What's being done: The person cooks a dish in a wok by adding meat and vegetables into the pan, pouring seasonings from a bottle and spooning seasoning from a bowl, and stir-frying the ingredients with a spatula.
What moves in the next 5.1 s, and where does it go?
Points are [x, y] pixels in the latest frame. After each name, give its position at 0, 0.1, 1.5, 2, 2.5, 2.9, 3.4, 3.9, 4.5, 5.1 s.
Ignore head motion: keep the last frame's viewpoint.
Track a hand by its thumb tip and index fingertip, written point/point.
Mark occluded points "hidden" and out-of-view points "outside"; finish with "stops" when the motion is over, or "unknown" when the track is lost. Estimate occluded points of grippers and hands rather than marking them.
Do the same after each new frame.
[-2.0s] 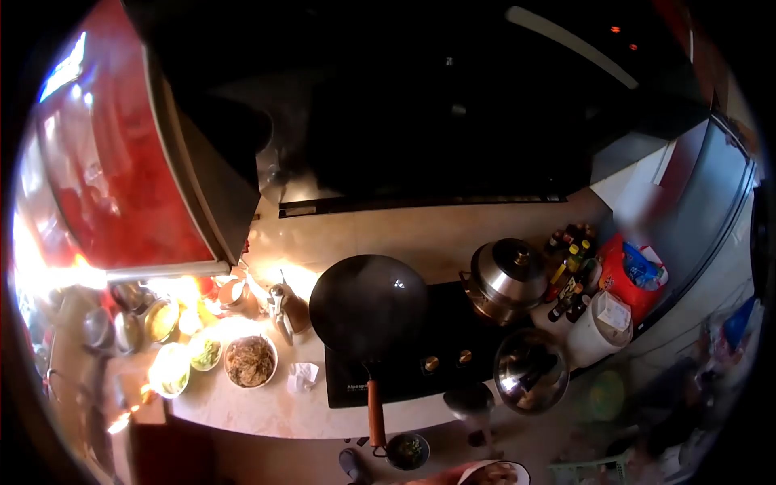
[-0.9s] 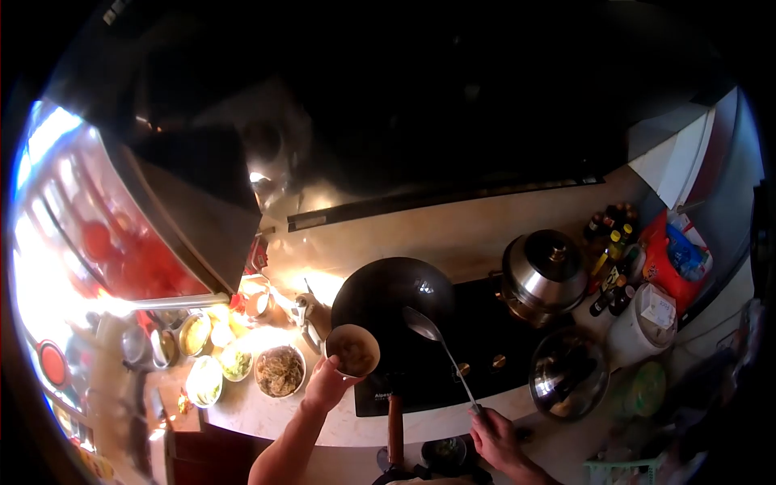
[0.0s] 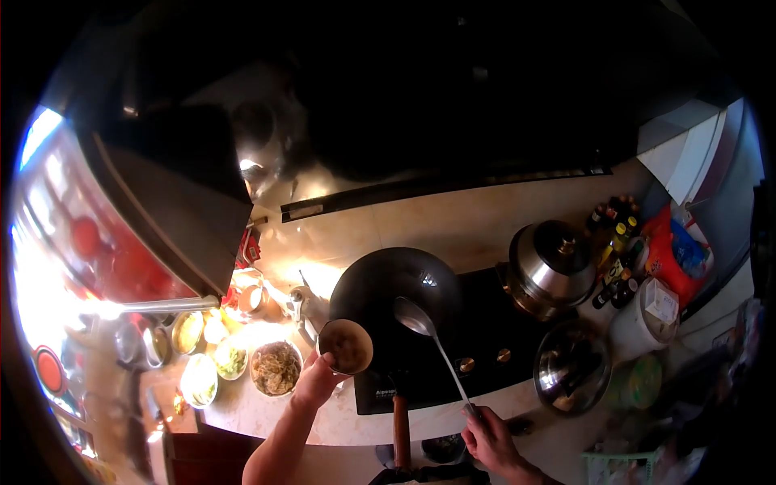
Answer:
small white bowl: [344, 347] [345, 343] [313, 351] [295, 359] [254, 417] [240, 458] [241, 473] [249, 482] outside [258, 466]
metal spatula: [444, 354] [426, 361] [440, 361] [414, 388] [420, 363] [435, 366] [427, 383] [410, 374] [404, 340] [397, 353]
meat pieces: [346, 352] [345, 346] hidden hidden hidden hidden hidden [386, 338] [393, 321] [389, 329]
left hand: [326, 355]/[338, 337] [328, 351]/[337, 331] [296, 366]/[304, 340] [291, 374]/[287, 342] [236, 429]/[251, 405] [223, 469]/[238, 449] [224, 484]/[236, 466] outside/[245, 475] outside/[263, 476] [239, 468]/[258, 457]
right hand: [471, 417]/[462, 417] [462, 416]/[453, 416] [459, 406]/[465, 389] [423, 422]/[435, 414] [418, 375]/[429, 367] [427, 373]/[438, 374] [433, 399]/[442, 398] [416, 391]/[428, 390] [404, 356]/[414, 357] [396, 374]/[410, 375]

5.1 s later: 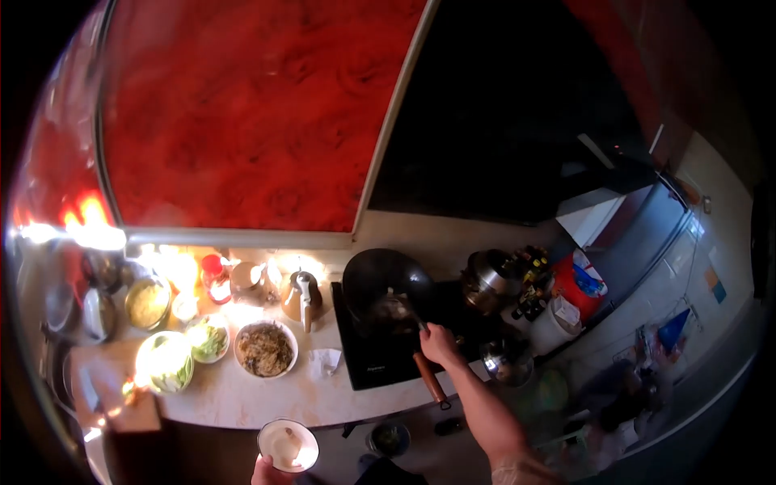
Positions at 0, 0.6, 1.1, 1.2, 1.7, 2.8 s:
small white bowl: [289, 446] [378, 323] [395, 278] [390, 275] [351, 294] [227, 394]
metal spatula: [416, 318] [425, 331] [425, 331] [425, 331] [425, 331] [417, 305]
left hand: [270, 453]/[282, 438] [366, 330]/[367, 316] [398, 286]/[387, 274] [394, 285]/[385, 269] [350, 303]/[336, 287] [217, 402]/[219, 403]
right hand: [422, 329]/[425, 334] [433, 333]/[436, 326] [394, 287]/[387, 279] [390, 291]/[382, 285] [428, 336]/[431, 325] [420, 315]/[424, 314]

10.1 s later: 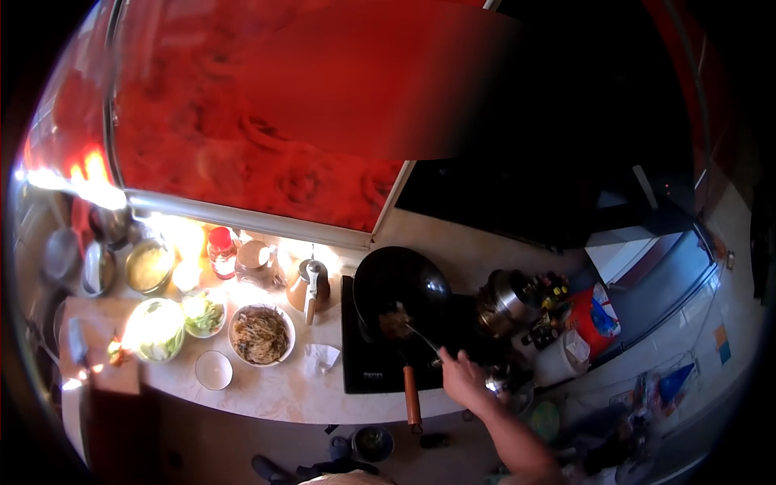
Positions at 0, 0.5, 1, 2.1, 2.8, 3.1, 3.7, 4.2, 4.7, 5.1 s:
metal spatula: hidden hidden hidden [428, 341] [423, 339] [421, 338] [426, 341] [436, 343] [445, 345] [448, 331]
chopped chili, scallion and garlic: [116, 350] [116, 350] [116, 350] [116, 350] [111, 347] [119, 353] [115, 348] [132, 340] [384, 302] [393, 309]

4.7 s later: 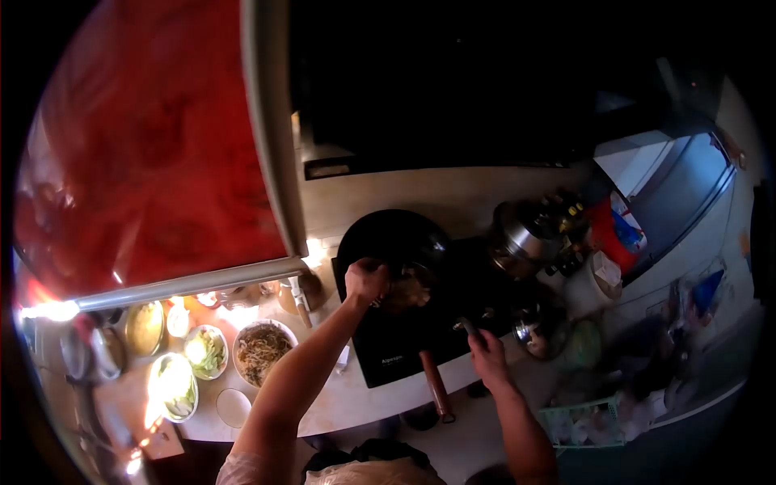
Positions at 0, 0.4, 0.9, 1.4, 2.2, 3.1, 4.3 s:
metal spatula: [458, 315] [456, 304] [435, 291] [436, 300] [437, 315] [440, 318] [419, 328]
meat pieces: [409, 291] [409, 291] [409, 291] hidden hidden [397, 286] [395, 282]
left hand: [382, 266]/[383, 271] [387, 272]/[379, 276] [183, 418]/[181, 418] [157, 429]/[154, 428] [155, 426]/[152, 424] [328, 372]/[325, 364] [135, 450]/[129, 452]
right hand: [471, 336]/[469, 331] [478, 344]/[482, 328] [453, 313]/[452, 296] [430, 336]/[432, 319] [444, 335]/[447, 318] [464, 352]/[462, 332] [428, 352]/[432, 331]

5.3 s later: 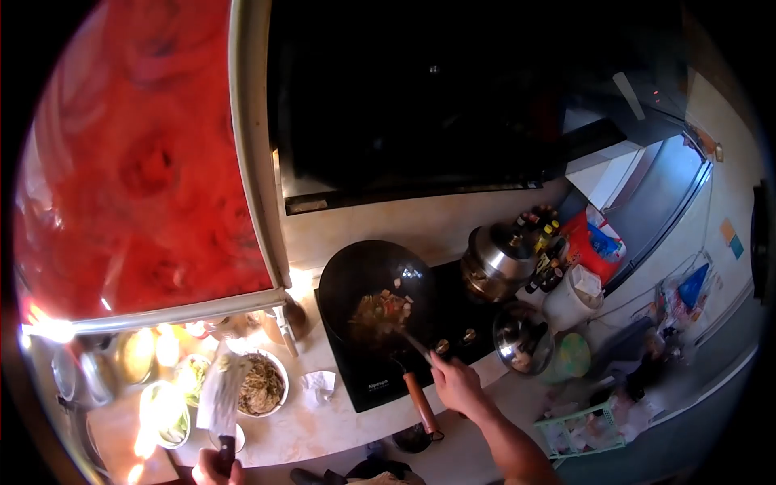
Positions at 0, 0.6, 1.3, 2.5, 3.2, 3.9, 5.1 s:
metal spatula: [413, 342] [420, 331] hidden [429, 324] [404, 327] [424, 328] [384, 294]
cleaver with dark handle: [221, 398] [294, 388] [355, 353] [149, 455] [122, 453] stops
meat pieces: [382, 313] [380, 300] [379, 296] [379, 296] [372, 302] [381, 306] [373, 316]
left hand: [234, 463]/[224, 459] [293, 451]/[278, 448] [328, 403]/[311, 399] outside [142, 470]/[139, 473] [205, 402]/[207, 400] [206, 398]/[203, 392]
right hand: [435, 375]/[434, 354] [439, 358]/[439, 338] [377, 332]/[393, 319] [448, 347]/[447, 332] [426, 349]/[431, 344] [438, 348]/[443, 339] [408, 315]/[410, 306]

